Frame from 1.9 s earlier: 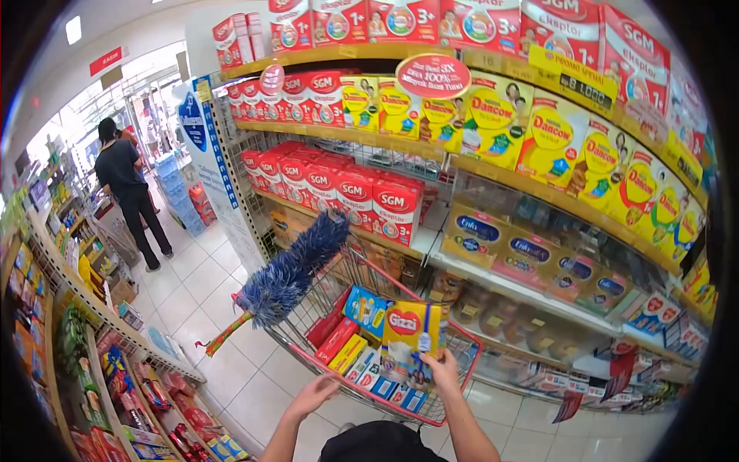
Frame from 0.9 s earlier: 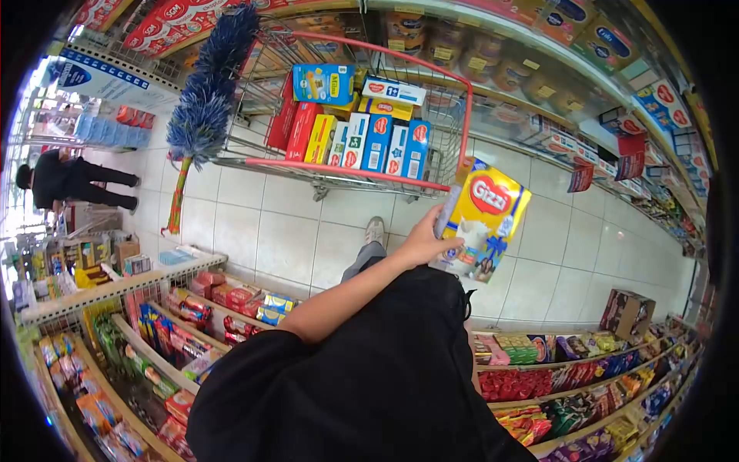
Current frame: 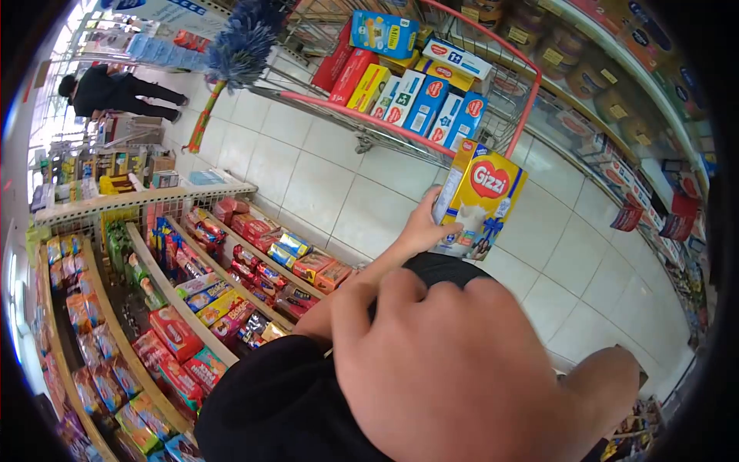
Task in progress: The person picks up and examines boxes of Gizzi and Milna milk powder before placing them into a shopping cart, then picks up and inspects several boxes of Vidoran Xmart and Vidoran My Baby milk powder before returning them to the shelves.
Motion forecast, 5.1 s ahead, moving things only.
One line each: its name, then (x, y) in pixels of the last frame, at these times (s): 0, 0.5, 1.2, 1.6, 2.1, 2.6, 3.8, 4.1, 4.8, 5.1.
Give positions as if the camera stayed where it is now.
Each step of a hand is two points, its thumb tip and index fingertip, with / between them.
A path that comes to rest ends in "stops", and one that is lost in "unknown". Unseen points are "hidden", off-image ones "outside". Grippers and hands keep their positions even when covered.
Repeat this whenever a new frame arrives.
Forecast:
yellow Gizzi milk powder box: (479, 202) (377, 150) (357, 88) (667, 258) (661, 357) (683, 364) hidden hidden hidden hidden
blue Milna box: (385, 36) (382, 35) (418, 18) (656, 331) (670, 367) (674, 384) hidden hidden hidden hidden
left hand: (459, 227)/(444, 192) (347, 186)/(339, 148) (327, 123)/(317, 107) (662, 259)/(663, 239) (670, 345)/(665, 342) unknown
right hand: (382, 357)/(392, 338) (406, 41)/(425, 54) (442, 26)/(478, 23) (658, 341)/(660, 341) (660, 369)/(661, 372) unknown

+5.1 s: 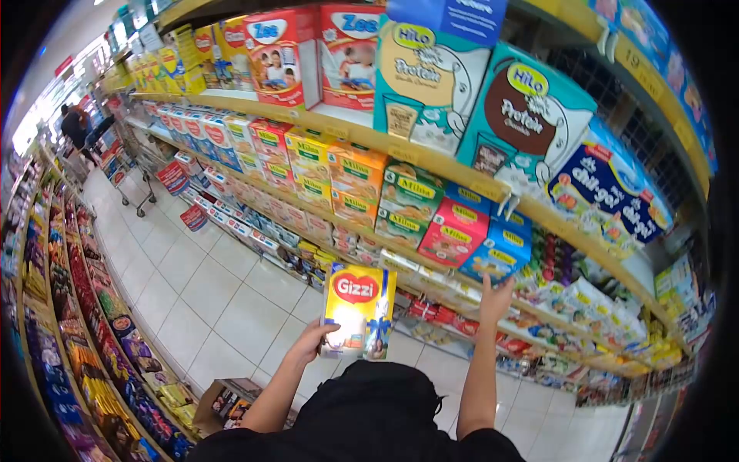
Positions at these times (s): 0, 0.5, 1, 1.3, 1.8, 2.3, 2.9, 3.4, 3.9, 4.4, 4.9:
yellow Gizzi milk powder box: (358, 311) (379, 338) (438, 406) (466, 456) (442, 447) (292, 329) (163, 171) (208, 57) (219, 55) (224, 55) hidden
left hand: (338, 325)/(341, 319) (363, 359)/(365, 348) (373, 409)/(364, 397) (329, 445)/(324, 443) (325, 419)/(327, 416) (271, 369)/(269, 342) (159, 233)/(160, 213) (197, 81)/(191, 58) (208, 77)/(206, 57) (214, 80)/(209, 55) (144, 185)/(148, 181)
right hand: (487, 275)/(509, 271) (404, 357)/(406, 342) (438, 419)/(448, 409) (425, 438)/(443, 432) (418, 442)/(434, 436) (314, 345)/(330, 325) (163, 174)/(179, 148) (215, 63)/(238, 45) (225, 74)/(235, 59) (226, 83)/(230, 69) (155, 156)/(158, 158)

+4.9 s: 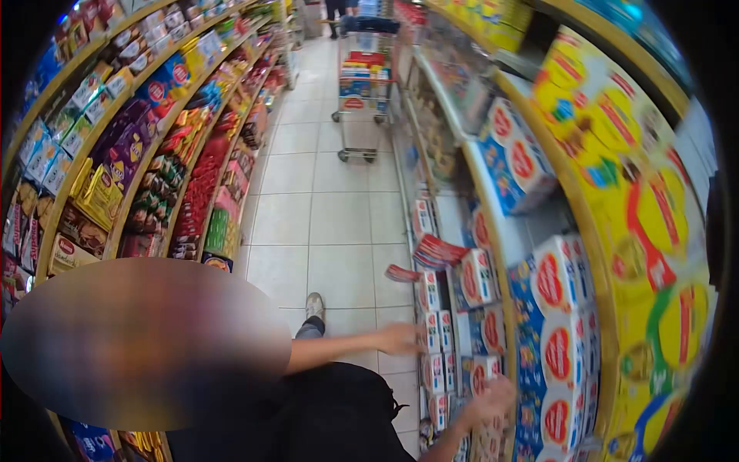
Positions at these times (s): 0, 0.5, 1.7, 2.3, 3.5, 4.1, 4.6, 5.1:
white and blue Vidoran Xmart 1+ box: hidden (383, 77) (383, 77) (382, 70) (317, 62) (331, 136) (349, 240) (444, 244)
left hand: (421, 353)/(430, 335) (237, 222)/(237, 220) (278, 96)/(277, 100) (333, 26)/(337, 25) (321, 57)/(329, 67) (337, 118)/(339, 132) (359, 203)/(372, 232) (419, 220)/(432, 226)
right hand: (490, 383)/(488, 381) (356, 280)/(358, 286) (355, 60)/(360, 62) (377, 70)/(389, 71) (328, 53)/(338, 62) (303, 130)/(308, 152) (315, 236)/(319, 254) (422, 279)/(433, 291)

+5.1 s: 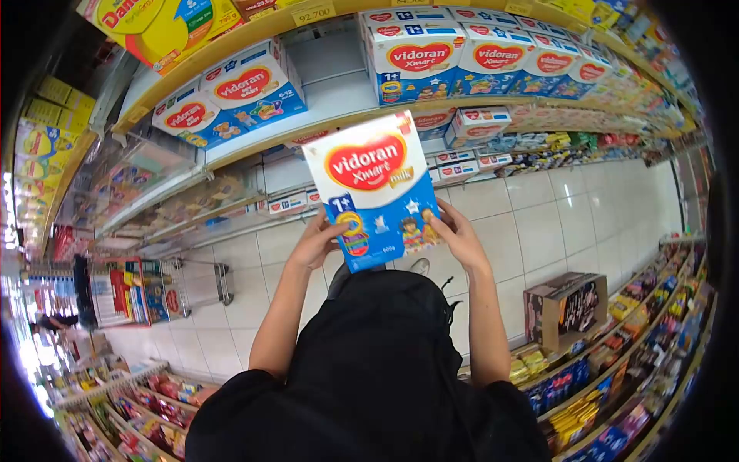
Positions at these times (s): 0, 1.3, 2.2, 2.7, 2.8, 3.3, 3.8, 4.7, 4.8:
white and blue Vidoran Xmart 1+ box: (373, 191) (300, 110) (313, 108) (312, 100) (311, 101) (315, 127) (362, 138) (368, 155) (376, 155)
left hand: (346, 226)/(344, 207) (326, 147)/(293, 137) (353, 149)/(313, 151) (358, 142)/(314, 148) (359, 145)/(316, 149) (342, 201)/(300, 181) (351, 216)/(324, 188) (359, 207)/(344, 189) (370, 207)/(356, 189)
right hand: (430, 219)/(432, 200) (471, 194)/(465, 195) (481, 209)/(477, 211) (388, 129)/(384, 108) (368, 128)/(367, 98) (368, 120)/(377, 60) (397, 145)/(397, 95) (403, 166)/(415, 115) (411, 171)/(424, 121)

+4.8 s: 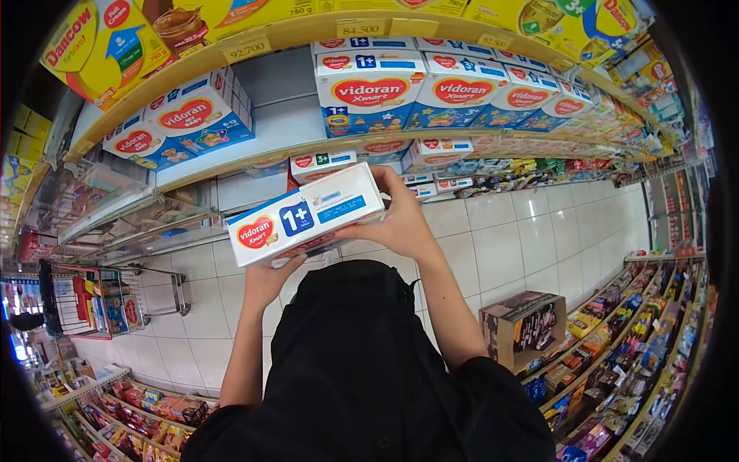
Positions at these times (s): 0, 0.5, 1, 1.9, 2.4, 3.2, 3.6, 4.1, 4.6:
white and blue Vidoran Xmart 1+ box: (305, 215) (357, 242) (337, 259) (354, 242) (357, 251) (368, 243) (425, 184) (398, 163) (402, 174)
left hand: (304, 257)/(292, 236) (337, 280)/(325, 260) (327, 294)/(316, 278) (347, 288)/(336, 266) (349, 286)/(339, 269) (360, 289)/(346, 267) (407, 238)/(381, 207) (403, 211)/(388, 200) (431, 221)/(408, 214)
right hand: (341, 234)/(362, 175) (384, 259)/(404, 212) (364, 267)/(378, 225) (383, 240)/(389, 212) (380, 243)/(389, 224) (397, 244)/(404, 211) (441, 202)/(455, 169) (439, 167)/(448, 131) (484, 95)/(479, 52)

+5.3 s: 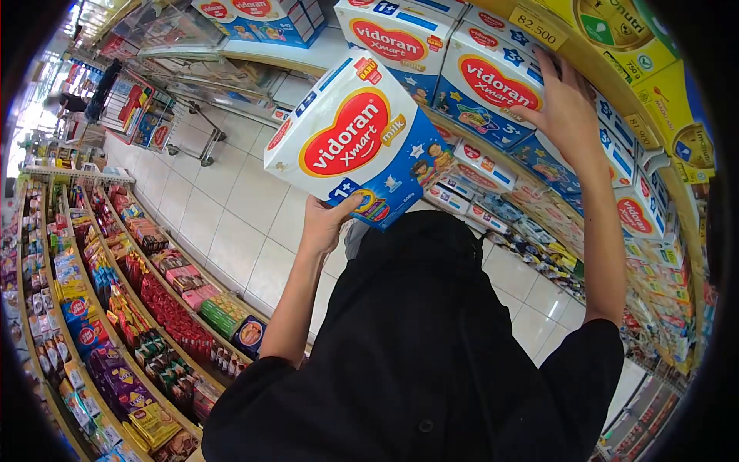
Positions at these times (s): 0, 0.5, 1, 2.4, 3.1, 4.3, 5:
white and blue Vidoran Xmart 1+ box: (358, 141) (364, 169) (407, 227) (257, 191) (247, 130) (289, 23) (247, 18)
left hand: (360, 197)/(351, 175) (359, 229)/(346, 201) (374, 272)/(370, 242) (233, 226)/(228, 201) (222, 156)/(223, 136) (272, 49)/(264, 19) (237, 20)/outside
right hand: (523, 104)/(540, 48) (445, 208)/(470, 157) (439, 260)/(449, 210) (270, 218)/(291, 192) (252, 151)/(279, 132) (282, 39)/(323, 25) (255, 21)/outside

